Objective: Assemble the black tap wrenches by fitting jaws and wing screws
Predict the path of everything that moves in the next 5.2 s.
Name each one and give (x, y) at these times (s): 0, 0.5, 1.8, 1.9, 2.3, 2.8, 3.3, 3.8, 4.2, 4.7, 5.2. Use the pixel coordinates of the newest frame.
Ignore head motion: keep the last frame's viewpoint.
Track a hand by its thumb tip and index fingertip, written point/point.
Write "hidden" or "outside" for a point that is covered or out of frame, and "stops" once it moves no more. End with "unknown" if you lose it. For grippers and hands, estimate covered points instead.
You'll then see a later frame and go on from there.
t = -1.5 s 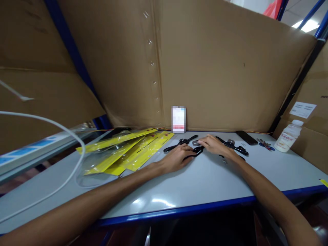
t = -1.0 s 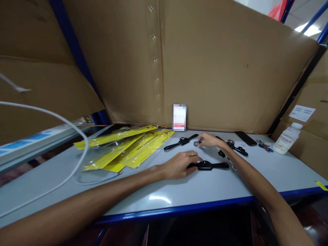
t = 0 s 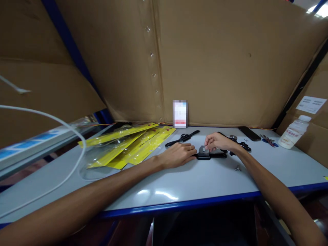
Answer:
black clamping jaw cap: (224, 149) (224, 149) (224, 149) (224, 149) (224, 149) (218, 144) (204, 150) (204, 154) stops
silver wing screw: (238, 168) (238, 168) (238, 168) (238, 168) (238, 168) (238, 168) (238, 168) (238, 168) (238, 168) (220, 157) (208, 143)
right hand: (206, 149)/(206, 147) (206, 151)/(206, 152) (205, 154)/(206, 154) (205, 153)/(206, 154) (228, 138)/(228, 140) (220, 150)/(216, 145) (205, 149)/(207, 148) (211, 141)/(213, 143) (242, 167)/(239, 163) (224, 162)/(223, 165) (213, 148)/(211, 151)

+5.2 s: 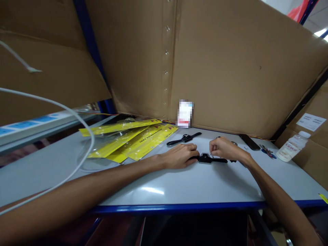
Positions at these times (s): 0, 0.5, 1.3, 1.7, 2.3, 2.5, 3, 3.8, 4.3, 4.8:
silver wing screw: (213, 148) (213, 144) (206, 148) (205, 150) (204, 153) hidden hidden hidden hidden hidden
right hand: (215, 153)/(213, 156) (210, 153)/(210, 147) (206, 151)/(206, 148) (207, 152)/(201, 153) (205, 154)/(203, 156) (206, 154)/(203, 155) (205, 154)/(204, 156) (206, 152)/(205, 155) (206, 155)/(205, 157) (204, 154)/(205, 157)

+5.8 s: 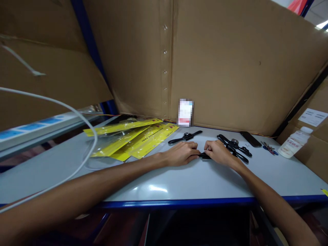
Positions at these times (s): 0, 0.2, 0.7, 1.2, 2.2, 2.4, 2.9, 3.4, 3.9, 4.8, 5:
right hand: (208, 151)/(205, 153) (207, 151)/(204, 151) (208, 153)/(209, 154) (206, 147)/(209, 153) (219, 156)/(213, 156) (218, 157)/(213, 158) (217, 155)/(209, 156) (206, 155)/(209, 155) (207, 148)/(214, 155) stops

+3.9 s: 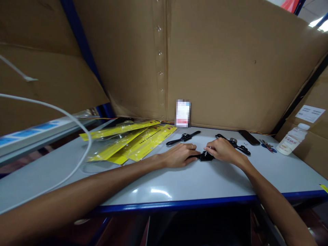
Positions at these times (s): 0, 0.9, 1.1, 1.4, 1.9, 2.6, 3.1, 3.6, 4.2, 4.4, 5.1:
black two-handled wrench body: (206, 157) (206, 157) (206, 157) (206, 158) (206, 158) (204, 158) (198, 148) (193, 138) stops
black two-handled wrench body: (229, 147) (229, 147) (229, 147) (229, 147) (229, 147) (229, 147) (229, 147) (229, 146) (225, 148) (212, 160) (204, 160)
black clamping jaw cap: (206, 156) (206, 156) (206, 156) (206, 156) (206, 157) (201, 151) (198, 147) hidden hidden hidden hidden
silver wing screw: (206, 153) (206, 154) (206, 154) (206, 153) (206, 154) (201, 149) (198, 145) hidden hidden hidden hidden
left hand: (197, 158)/(201, 156) (197, 159)/(201, 157) (197, 158)/(200, 157) (197, 158)/(201, 157) (197, 158)/(201, 157) (196, 157)/(200, 157) (191, 151)/(188, 152) (191, 147)/(191, 147) (190, 142)/(197, 137) (199, 155)/(204, 150) (200, 160)/(201, 158)
right hand: (205, 148)/(212, 155) (204, 146)/(215, 156) (204, 146)/(214, 156) (203, 147)/(215, 157) (205, 150)/(212, 156) (204, 153)/(208, 153) (236, 139)/(240, 142) (235, 154)/(237, 152) (231, 154)/(237, 153) (220, 167)/(227, 163) (229, 149)/(230, 145)

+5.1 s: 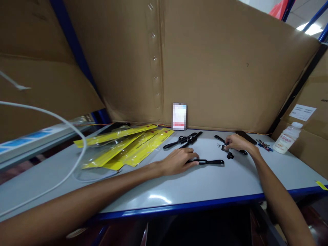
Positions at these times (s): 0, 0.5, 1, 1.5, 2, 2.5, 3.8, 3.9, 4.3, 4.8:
silver slotted jaw plate: (225, 148) (225, 146) (203, 151) (202, 152) (200, 162) (201, 167) (201, 168) stops
silver wing screw: (219, 146) (219, 146) hidden hidden hidden hidden (218, 143) (216, 142) (201, 168) (200, 168)
left hand: (198, 162)/(198, 160) (197, 166)/(193, 163) (198, 167)/(190, 163) (198, 167)/(188, 165) (198, 168)/(188, 164) (199, 172)/(187, 165) (197, 162)/(189, 167) (196, 161)/(188, 167) (194, 161)/(188, 167) (193, 161)/(188, 166)
right hand: (226, 149)/(227, 146) (226, 152)/(224, 147) (204, 149)/(202, 146) (202, 149)/(201, 148) (201, 155)/(199, 154) (202, 160)/(200, 160) (217, 146)/(217, 147) (215, 145)/(216, 146) (199, 166)/(201, 167) (199, 166)/(199, 168)

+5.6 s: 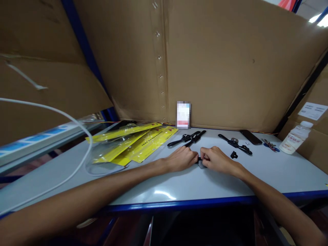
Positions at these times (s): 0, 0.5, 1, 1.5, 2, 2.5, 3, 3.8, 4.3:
right hand: (205, 161)/(202, 161) (205, 160)/(202, 161) (205, 165)/(207, 165) (204, 164)/(203, 162) (203, 161)/(208, 165) (202, 162)/(210, 167) (202, 163)/(210, 166) (204, 162)/(209, 168) (203, 163)/(211, 168)

